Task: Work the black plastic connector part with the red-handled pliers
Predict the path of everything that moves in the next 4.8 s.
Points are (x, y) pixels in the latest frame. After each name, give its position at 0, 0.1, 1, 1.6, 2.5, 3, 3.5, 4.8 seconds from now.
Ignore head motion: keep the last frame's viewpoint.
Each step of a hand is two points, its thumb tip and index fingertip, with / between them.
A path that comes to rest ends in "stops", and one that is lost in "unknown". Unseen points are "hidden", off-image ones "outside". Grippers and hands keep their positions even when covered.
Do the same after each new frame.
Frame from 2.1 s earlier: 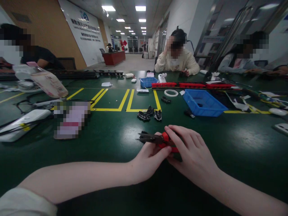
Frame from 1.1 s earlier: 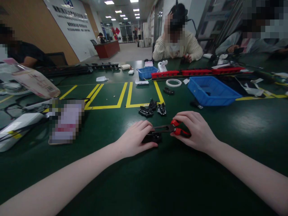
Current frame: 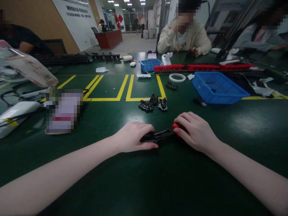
red-handled pliers: (176, 130) (176, 130) (175, 132) (176, 134) (179, 124) (182, 122) (181, 128) (177, 128)
black plastic connector part: (149, 137) (149, 138) (150, 137) (150, 140) (150, 131) stops
left hand: (157, 147)/(153, 135) (157, 147)/(153, 135) (157, 147)/(154, 134) (157, 151)/(158, 136) (155, 138)/(156, 128) (155, 138)/(154, 129) (154, 136)/(151, 131) (154, 139)/(154, 130)
right hand: (174, 127)/(175, 126) (174, 126)/(175, 127) (173, 127)/(177, 132) (174, 128)/(178, 133) (179, 120)/(178, 122) (180, 128)/(180, 112) (179, 133)/(177, 123) (179, 124)/(177, 125)

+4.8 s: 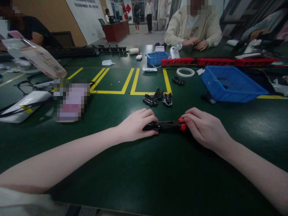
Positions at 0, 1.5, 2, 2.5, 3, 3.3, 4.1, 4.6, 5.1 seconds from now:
left hand: (156, 133)/(157, 124) (158, 139)/(154, 128) (159, 139)/(155, 129) (159, 140)/(157, 128) (159, 140)/(162, 124) (159, 137)/(166, 119) (158, 137)/(167, 119) (158, 136)/(163, 121) (158, 136)/(163, 123)
right hand: (184, 120)/(181, 121) (176, 131)/(179, 122) (176, 131)/(180, 124) (177, 130)/(181, 123) (176, 130)/(180, 124) (175, 129)/(180, 124) stops

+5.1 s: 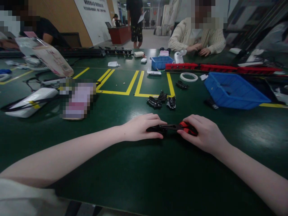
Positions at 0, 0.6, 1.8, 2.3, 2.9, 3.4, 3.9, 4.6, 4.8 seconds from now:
right hand: (178, 131)/(184, 127) (180, 130)/(185, 127) (179, 132)/(183, 128) (179, 132)/(184, 127) (179, 132)/(183, 128) (178, 134)/(183, 127) (179, 133)/(184, 128) (184, 131)/(183, 123) (183, 131)/(184, 123)

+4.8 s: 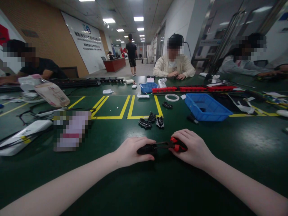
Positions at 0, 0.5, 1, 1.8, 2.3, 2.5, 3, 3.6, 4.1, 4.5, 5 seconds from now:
red-handled pliers: (173, 145) (171, 149) (172, 149) (171, 149) (173, 151) (174, 153) (173, 150) (172, 153) stops
black plastic connector part: (146, 149) (147, 151) (147, 152) (146, 151) (147, 157) (148, 160) (145, 151) (145, 157) stops
left hand: (153, 160)/(155, 144) (153, 161)/(156, 146) (153, 162)/(157, 147) (155, 162)/(152, 146) (155, 171)/(156, 154) (154, 174)/(158, 156) (151, 160)/(159, 142) (153, 170)/(157, 153) (153, 167)/(155, 154) (152, 168)/(156, 157) (152, 166)/(159, 157)
right hand: (172, 148)/(172, 140) (170, 153)/(171, 146) (173, 153)/(172, 147) (171, 153)/(172, 150) (174, 153)/(173, 148) (174, 155)/(173, 150) (175, 153)/(174, 148) (172, 156)/(171, 150) (170, 156)/(168, 147) (170, 156)/(170, 150) (172, 153)/(170, 148)

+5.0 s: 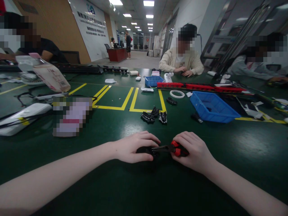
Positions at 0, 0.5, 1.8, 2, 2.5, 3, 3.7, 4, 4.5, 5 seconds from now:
red-handled pliers: (174, 149) (174, 149) (174, 150) (174, 148) (174, 147) (177, 138) (181, 139) (184, 140) (189, 145) (184, 145)
black plastic connector part: (146, 151) (147, 150) (148, 153) (148, 148) (149, 145) (149, 142) (150, 137) (150, 136) (150, 140) (150, 143)
left hand: (153, 160)/(161, 152) (153, 162)/(161, 146) (154, 164)/(155, 152) (154, 158)/(155, 146) (153, 151)/(153, 141) (153, 148)/(155, 138) (154, 141)/(157, 130) (145, 121)/(145, 128) (155, 150)/(157, 134) (159, 152)/(157, 142)
right hand: (174, 150)/(173, 144) (173, 152)/(173, 145) (174, 152)/(173, 147) (174, 151)/(173, 146) (173, 149)/(174, 147) (173, 142)/(176, 134) (187, 147)/(188, 128) (190, 147)/(192, 131) (195, 151)/(196, 132) (190, 153)/(191, 135)

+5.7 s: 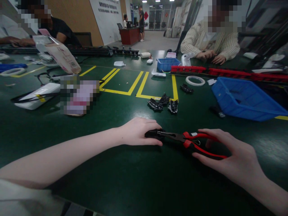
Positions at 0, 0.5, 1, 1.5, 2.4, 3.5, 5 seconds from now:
red-handled pliers: (190, 141) (191, 143) (191, 142) (192, 143) (189, 148) (191, 148) (190, 146)
black plastic connector part: (154, 135) (154, 137) (154, 137) (155, 136) (155, 142) (155, 140) (155, 138)
left hand: (162, 145)/(162, 132) (160, 149)/(163, 134) (160, 149)/(163, 135) (160, 149)/(163, 135) (158, 157)/(159, 143) (159, 154)/(164, 137) (158, 150)/(165, 134)
right hand: (195, 152)/(199, 131) (198, 153)/(201, 132) (197, 152)/(200, 131) (200, 154)/(206, 133) (197, 160)/(194, 142) (197, 159)/(198, 141) (197, 155)/(200, 136)

